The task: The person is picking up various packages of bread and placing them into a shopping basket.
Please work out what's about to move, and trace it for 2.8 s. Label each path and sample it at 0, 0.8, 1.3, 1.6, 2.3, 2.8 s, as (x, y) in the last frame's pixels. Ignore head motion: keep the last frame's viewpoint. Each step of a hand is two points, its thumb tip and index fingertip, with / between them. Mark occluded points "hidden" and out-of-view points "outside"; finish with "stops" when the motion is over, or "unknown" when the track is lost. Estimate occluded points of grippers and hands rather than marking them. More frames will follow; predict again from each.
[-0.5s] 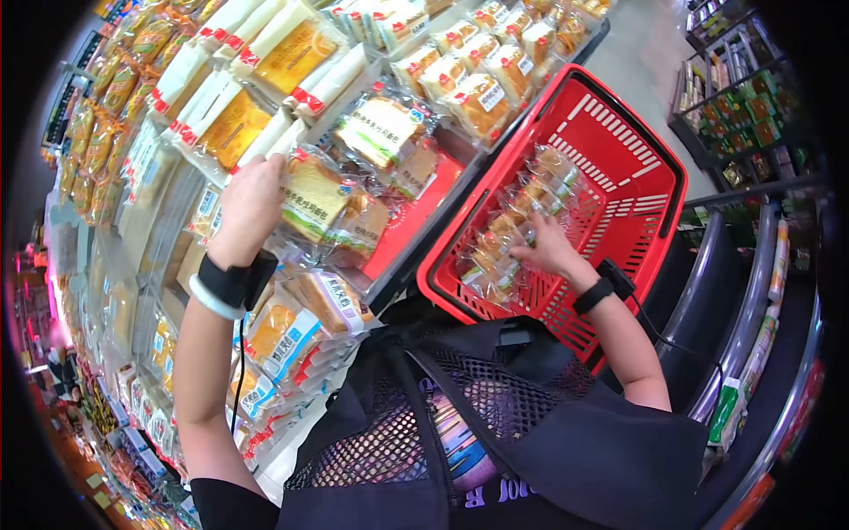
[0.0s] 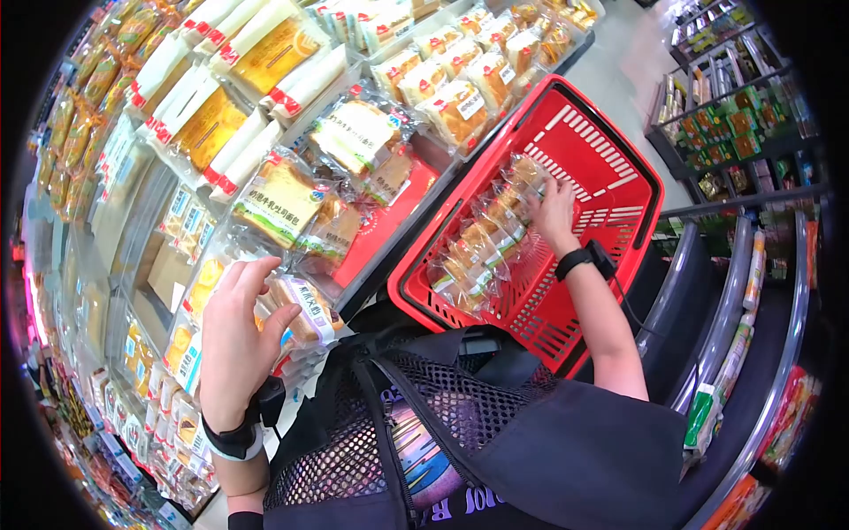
clear-wrapped toast bread pack with green and white label: (528, 178) (527, 177) (457, 190) (351, 237) (329, 240) (342, 232)
left hand: (288, 313)/(275, 265) (260, 321)/(239, 286) (368, 308)/(334, 227) (364, 288)/(326, 220) (314, 285)/(300, 236) (315, 278)/(308, 242)
right hand: (531, 199)/(546, 178) (541, 174)/(544, 168) (519, 159)/(522, 172) (374, 242)/(382, 252) (373, 231)/(363, 187) (377, 222)/(360, 192)

